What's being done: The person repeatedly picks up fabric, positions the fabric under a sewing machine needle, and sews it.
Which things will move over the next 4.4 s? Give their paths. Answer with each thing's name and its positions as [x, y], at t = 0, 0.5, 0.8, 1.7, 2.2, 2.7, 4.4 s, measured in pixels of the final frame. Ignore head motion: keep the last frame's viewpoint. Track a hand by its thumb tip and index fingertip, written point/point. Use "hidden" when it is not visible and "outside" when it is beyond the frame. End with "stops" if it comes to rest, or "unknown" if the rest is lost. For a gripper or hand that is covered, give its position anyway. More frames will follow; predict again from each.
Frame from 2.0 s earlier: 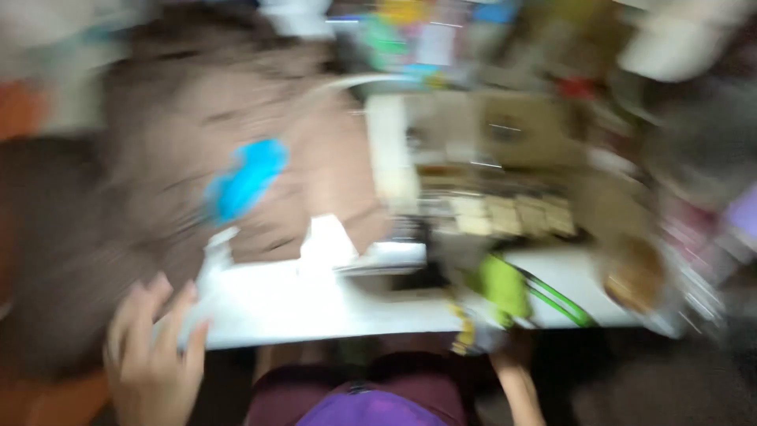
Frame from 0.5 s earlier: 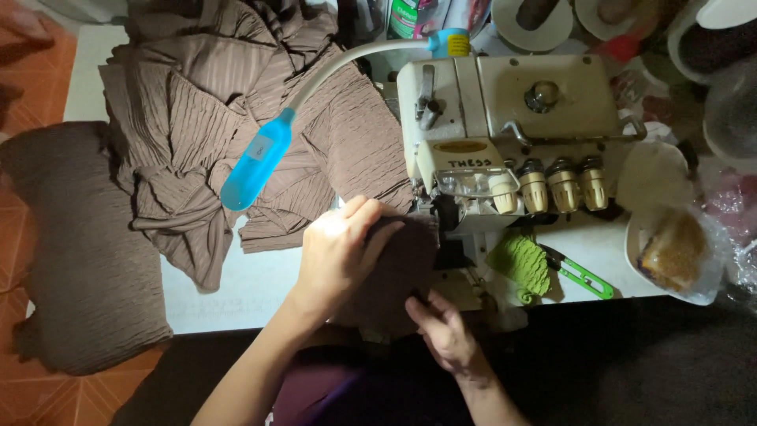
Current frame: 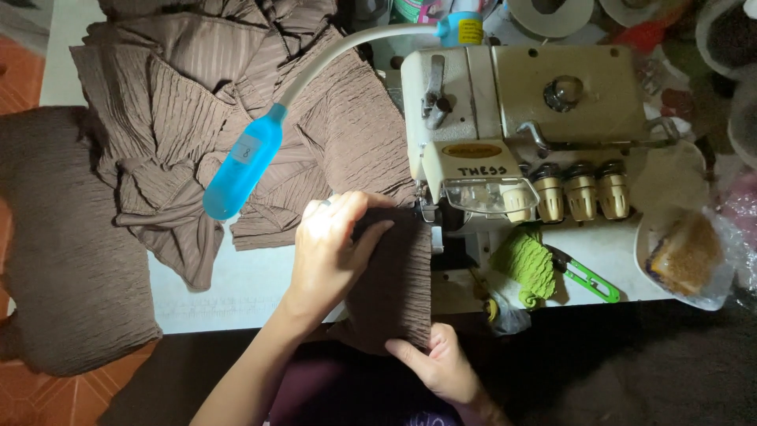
brown ribbed fabric piece: [390, 278] [400, 284] [384, 264] [376, 222] [383, 192] [372, 183] [382, 179]
brown ribbed fabric piece: [73, 243] [73, 243] [73, 243] [73, 243] [73, 243] [73, 243] [389, 285]
left hand: [389, 222]/[388, 210] [397, 220]/[397, 208] [406, 262]/[407, 206] [397, 251]/[401, 238] [419, 276]/[413, 215] [401, 212]/[388, 149] unknown
right hand: [387, 343]/[400, 356] [393, 333]/[394, 317] [395, 332]/[405, 311] [415, 318]/[422, 294] [422, 284]/[429, 260] [416, 267]/[415, 232] [415, 274]/[380, 253]

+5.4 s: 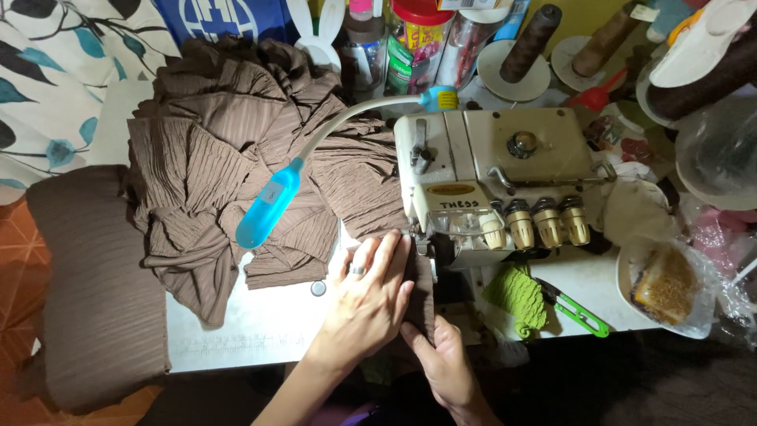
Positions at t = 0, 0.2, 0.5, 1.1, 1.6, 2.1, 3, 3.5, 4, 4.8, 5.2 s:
brown ribbed fabric piece: [414, 296] [401, 297] [387, 286] [375, 257] [378, 253] [374, 244] [374, 222] stops
brown ribbed fabric piece: [97, 284] [97, 284] [97, 284] [97, 284] [97, 284] [97, 284] [97, 284] [107, 276] [112, 308] [399, 338] [396, 318]
green thread snips: [576, 311] [576, 311] [576, 311] [576, 311] [576, 311] [576, 311] [576, 267] [577, 283] stops
plate with plastic-wrapped sandwich: [665, 284] [665, 284] [665, 284] [665, 284] [665, 284] [665, 284] [665, 284] [663, 278] [674, 260] [666, 268] [666, 268]
left hand: [409, 282]/[404, 237] [402, 266]/[399, 223] [395, 238]/[388, 188] [412, 320]/[412, 288] [412, 314]/[407, 259] [407, 257]/[394, 192] [204, 301]/[173, 285] [104, 339]/[105, 334] [173, 385]/[181, 353] [411, 275]/[401, 264] [377, 310]/[403, 284]
right hand: [401, 325]/[394, 306] [403, 333]/[398, 318] [402, 342]/[400, 324] [402, 346]/[430, 306] [408, 339]/[423, 305] [413, 299]/[415, 271] [572, 287]/[585, 276] [698, 317]/[729, 331] [721, 292]/outside [403, 323]/[395, 293] [428, 290]/[406, 287]

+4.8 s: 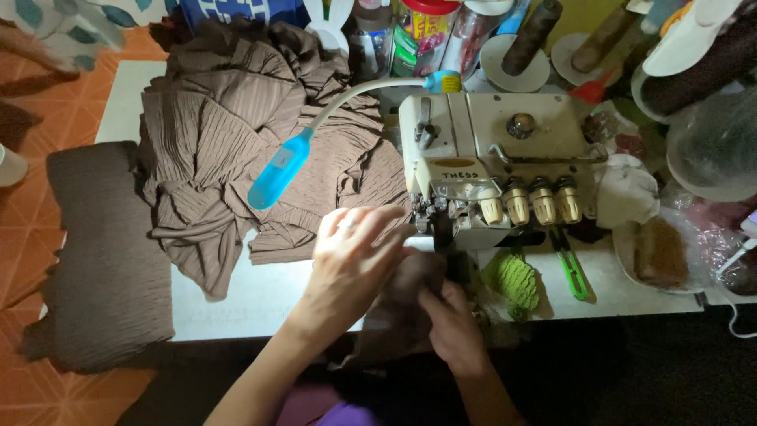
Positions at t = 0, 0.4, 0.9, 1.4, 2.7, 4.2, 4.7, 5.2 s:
brown ribbed fabric piece: [400, 302] [398, 288] [392, 294] [395, 277] [378, 238] [368, 200] [372, 194] [372, 194]
brown ribbed fabric piece: [109, 254] [109, 254] [109, 254] [109, 254] [109, 254] [109, 254] [104, 259] [164, 307]
heap of brown fabric: [248, 142] [248, 142] [248, 142] [248, 142] [233, 141] [240, 152] stops
left hand: [411, 249]/[402, 238] [377, 286]/[403, 261] [396, 246]/[409, 229] [409, 215]/[390, 218] [372, 164]/[358, 135] [333, 228]/[321, 183] [139, 346]/[130, 340] [275, 347]/[281, 331]
right hand: [402, 301]/[394, 273] [426, 271]/[405, 269] [387, 338]/[381, 324] [398, 323]/[389, 320] [399, 331]/[427, 290] [402, 316]/[398, 285] [393, 327]/[381, 312] [358, 338]/[318, 342]

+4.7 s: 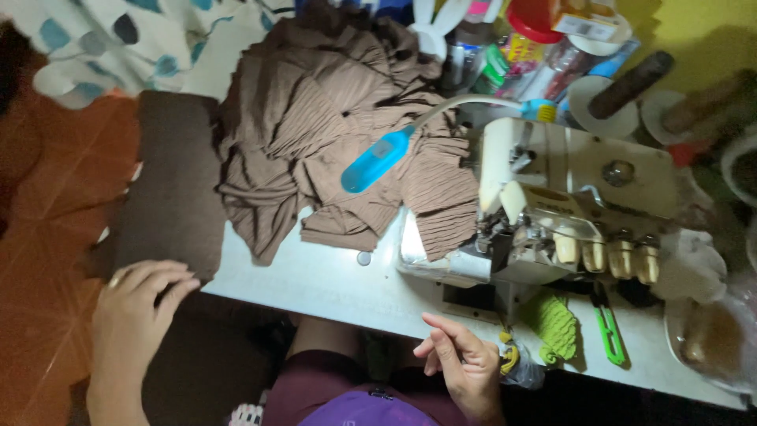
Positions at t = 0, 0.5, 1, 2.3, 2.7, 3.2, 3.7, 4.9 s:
brown ribbed fabric piece: [175, 195] [231, 256] [419, 313] [443, 282] [440, 250] [433, 225] [440, 215] [450, 185]
left hand: [187, 285]/[181, 277] [321, 322]/[331, 309] outside [467, 257]/[475, 204] [467, 200]/[463, 149] [393, 153]/[379, 122] [461, 292]/[466, 246] unknown
right hand: [434, 335]/[424, 317] [401, 336]/[357, 329] [441, 257]/[444, 243] [442, 336]/[478, 304] [433, 344]/[449, 317] [446, 329]/[461, 305] [459, 303]/[473, 280] [447, 335]/[440, 313]

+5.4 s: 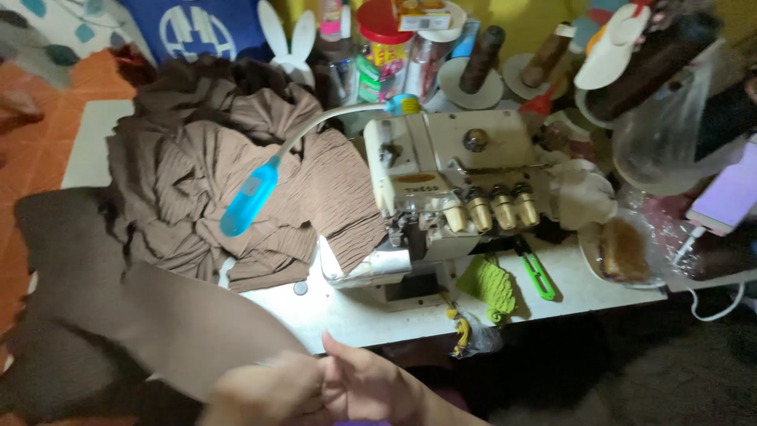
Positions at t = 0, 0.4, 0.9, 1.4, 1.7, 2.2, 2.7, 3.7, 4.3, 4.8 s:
brown ribbed fabric piece: hidden [360, 334] [361, 354] [327, 339] [385, 297] [377, 279] [382, 283] [357, 249] [353, 229] [348, 212]
right hand: [325, 341]/[281, 371] [355, 273]/[353, 266] [404, 354]/[368, 330] [371, 368]/[367, 357] [374, 345]/[370, 325] [383, 334]/[375, 331] [379, 337]/[376, 325] [388, 334]/[401, 303] [387, 293]/[396, 263] [383, 279]/[387, 246]

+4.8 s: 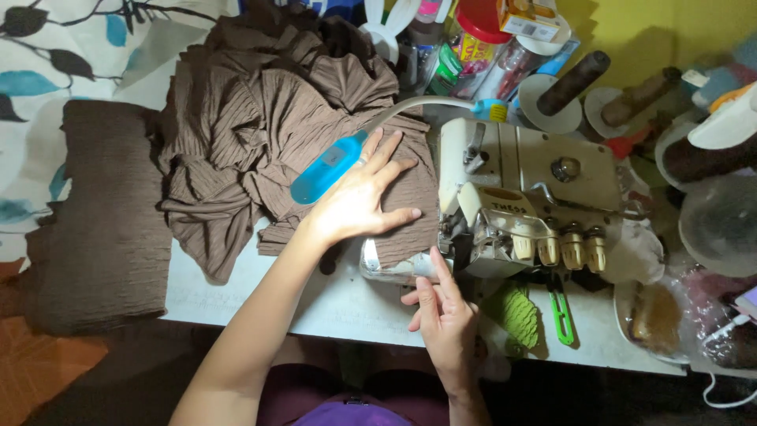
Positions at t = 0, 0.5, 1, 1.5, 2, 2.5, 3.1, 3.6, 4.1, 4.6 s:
brown ribbed fabric piece: [405, 207] [407, 187] [407, 187] [407, 187] [407, 187] [407, 187] hidden hidden hidden hidden
brown ribbed fabric piece: [109, 219] [111, 207] [147, 226] [319, 394] [416, 270] [412, 278] [408, 272] [397, 243] [400, 225] [399, 217]
left hand: [416, 217]/[412, 164] [172, 289]/[127, 280] [224, 313]/[243, 303] outside [438, 365]/[447, 309] [435, 308]/[439, 257] [431, 247]/[428, 198] [416, 178]/[402, 137] [425, 296]/[429, 260] [422, 255]/[418, 198]
right hand: [421, 285]/[433, 251] [411, 337]/[403, 317] [329, 330]/[292, 319] [320, 347]/[292, 344] [418, 311]/[413, 300] [416, 318]/[409, 309] [408, 333]/[432, 305] [398, 340]/[412, 313] [416, 321]/[432, 295] [426, 291]/[432, 266]

